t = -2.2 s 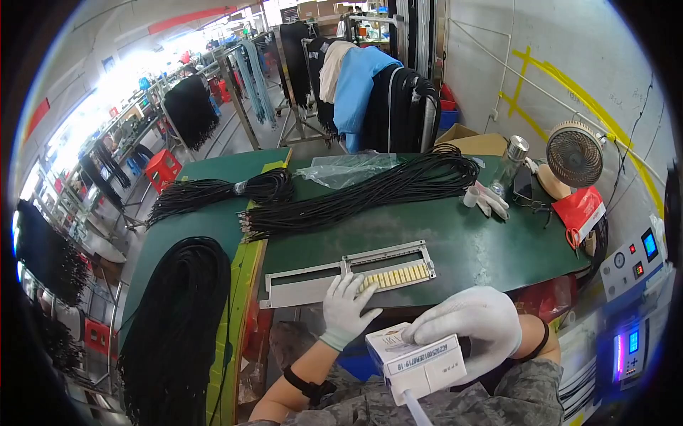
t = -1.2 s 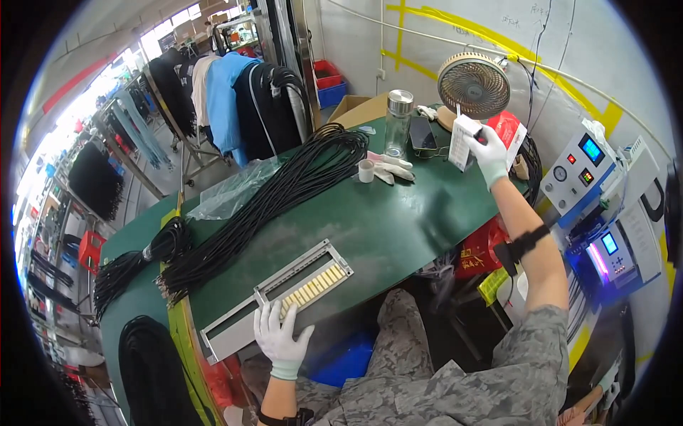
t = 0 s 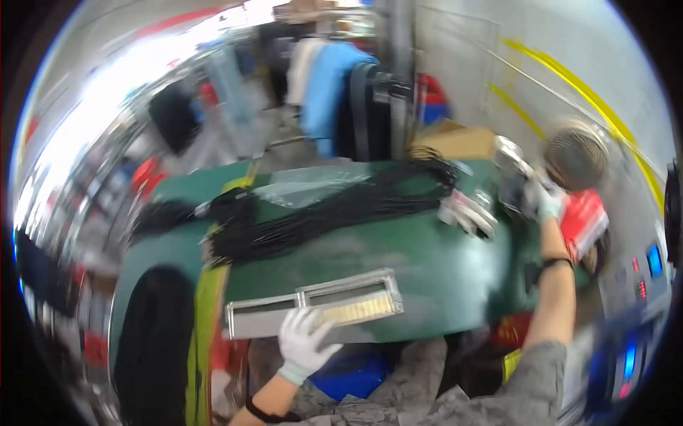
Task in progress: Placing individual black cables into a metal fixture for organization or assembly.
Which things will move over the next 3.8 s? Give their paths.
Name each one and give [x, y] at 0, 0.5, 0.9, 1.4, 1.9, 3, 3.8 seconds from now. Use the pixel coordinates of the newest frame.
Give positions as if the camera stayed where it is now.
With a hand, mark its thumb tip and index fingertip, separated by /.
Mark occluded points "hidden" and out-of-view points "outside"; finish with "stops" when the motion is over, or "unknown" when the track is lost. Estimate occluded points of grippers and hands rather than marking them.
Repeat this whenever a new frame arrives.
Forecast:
metal fixture with yellow slots: [312, 306] [307, 308] [305, 311] [298, 303] [308, 303] [316, 308] hidden
left hand: [328, 348]/[315, 325] [340, 342]/[333, 317] [340, 345]/[333, 320] [336, 337]/[329, 312] [291, 321]/[278, 286] [211, 314]/[191, 296] [169, 289]/[166, 292]
right hand: [511, 176]/[515, 177] [536, 174]/[543, 178] [535, 202]/[551, 198] [491, 280]/[504, 262] [497, 275]/[509, 256] [356, 295]/[350, 265] unknown

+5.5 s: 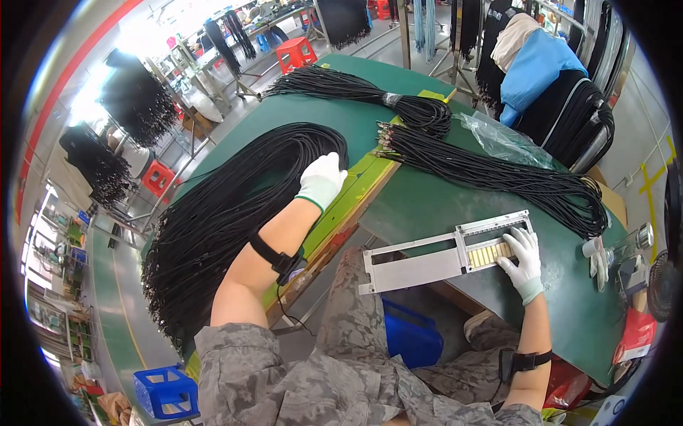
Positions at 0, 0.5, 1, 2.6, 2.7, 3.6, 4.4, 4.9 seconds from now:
metal fixture with yellow slots: hidden [452, 250] [451, 252] [468, 253] [468, 253] [468, 253] [455, 248] [451, 256]
small bunch of black cables: [333, 160] [329, 150] [314, 134] [393, 161] [376, 142] [557, 293] [548, 289] [545, 287]
left hand: [344, 172]/[332, 163] [340, 159]/[336, 158] [315, 146]/[313, 145] [239, 148]/[246, 130] [156, 139]/[159, 131] [502, 255]/[505, 252] [416, 250]/[424, 224] [414, 270]/[422, 242]

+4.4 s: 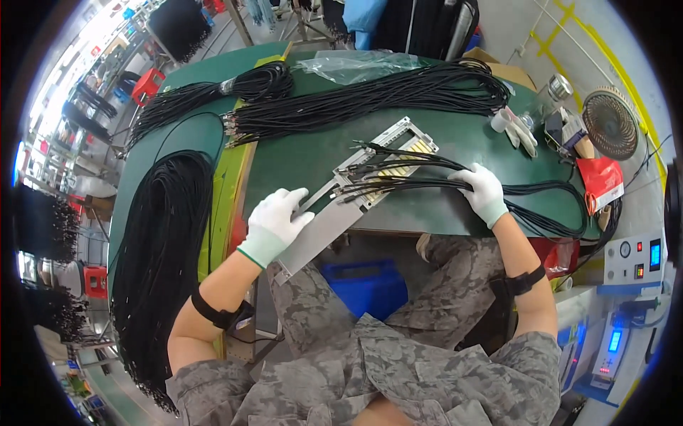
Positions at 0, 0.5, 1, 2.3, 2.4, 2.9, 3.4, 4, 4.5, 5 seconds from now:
metal fixture with yellow slots: [347, 195] [349, 205] [349, 212] stops
small bunch of black cables: [475, 183] [471, 183] [469, 181] [449, 174] [450, 171] [456, 174] [455, 170] [455, 171] [452, 172] [447, 188]
left hand: [312, 216]/[306, 189] [322, 236]/[316, 205] [334, 237]/[310, 200] [351, 219]/[331, 179] [351, 219]/[331, 179] [356, 217]/[337, 179] [358, 215]/[340, 178] [356, 216]/[338, 179] [344, 219]/[329, 180] [350, 225]/[335, 184]
right hand: [460, 188]/[454, 179] [460, 189]/[456, 181] [453, 190]/[454, 179] [430, 167]/[430, 163] [430, 165]/[431, 162] [435, 164]/[434, 162] [436, 163]/[436, 160] [437, 163]/[437, 161] [432, 162]/[432, 159] [411, 201]/[406, 178]

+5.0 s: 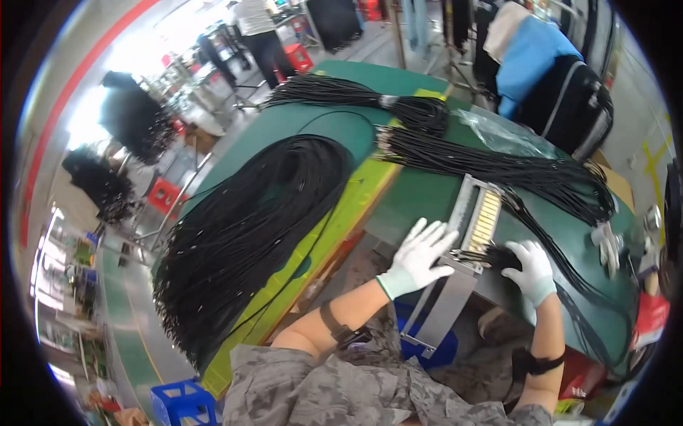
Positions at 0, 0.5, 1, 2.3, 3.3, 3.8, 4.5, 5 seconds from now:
small bunch of black cables: [539, 272] [542, 266] [541, 265] [563, 272] stops
single black cable: hidden hidden [477, 251] [478, 249] [481, 262] [471, 252] [468, 250] [479, 267]
left hand: [448, 270]/[452, 229] [450, 266]/[451, 225] [447, 265]/[454, 224] [458, 251]/[450, 246] [475, 262]/[466, 262] [446, 239]/[441, 238] [444, 240]/[446, 229] [464, 274]/[470, 256]
right hand: [504, 271]/[509, 249] [510, 259]/[511, 251] [503, 255]/[504, 249] [498, 255]/[501, 249] [476, 271]/[481, 262] [487, 263]/[490, 259] [482, 255]/[486, 256] [502, 240]/[507, 234]

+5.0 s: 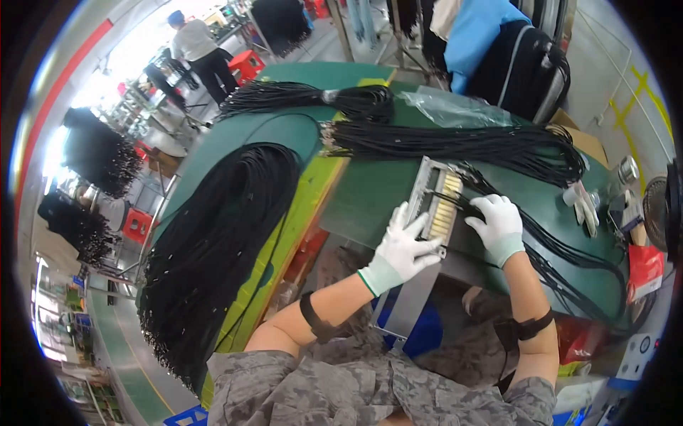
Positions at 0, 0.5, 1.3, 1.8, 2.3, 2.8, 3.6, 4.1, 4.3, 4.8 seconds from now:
single black cable: hidden [456, 201] [445, 227] [444, 221] [442, 238] stops
left hand: [435, 258]/[439, 239] [438, 254]/[442, 236] [420, 223]/[417, 220] [424, 211]/[420, 202] [434, 236]/[427, 235] [421, 228]/[419, 232] [406, 220]/[409, 215] [414, 224]/[416, 217] [437, 245]/[439, 229] [417, 220]/[413, 213]
right hand: [470, 219]/[475, 212] [483, 215]/[485, 212] [464, 246]/[465, 234] [455, 234]/[456, 227] [444, 244]/[446, 238] [455, 241]/[456, 234] [453, 237]/[456, 235] [449, 237]/[452, 236] [448, 239]/[452, 234] [470, 231]/[474, 228]

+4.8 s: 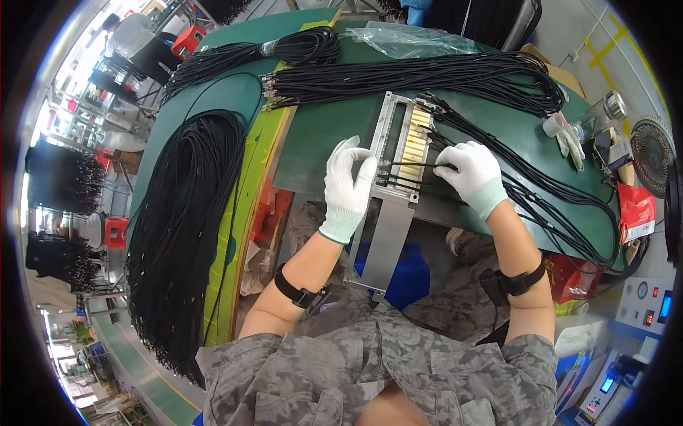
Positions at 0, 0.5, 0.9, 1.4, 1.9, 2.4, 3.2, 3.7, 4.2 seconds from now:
single black cable: [409, 163] [407, 174] [421, 174] [406, 177] stops
single black cable: hidden hidden [435, 138] [409, 168] [405, 159] [404, 163] [421, 175] [416, 174] [411, 172]
single black cable: hidden hidden hidden hidden hidden hidden [437, 139] [408, 168] [412, 160]
left hand: [377, 166]/[372, 158] [383, 168]/[382, 155] [412, 194]/[413, 165] [404, 177]/[399, 163] [378, 155]/[375, 144] [371, 157]/[372, 148] [409, 187]/[410, 170] [403, 174]/[398, 168] [385, 156]/[382, 148]
right hand: [439, 170]/[444, 167] [434, 183]/[441, 181] [447, 157]/[452, 153] [423, 176]/[425, 169] [434, 167]/[429, 160] [428, 168]/[426, 164] [453, 153]/[458, 148] [413, 178]/[417, 172] [438, 168]/[439, 163]

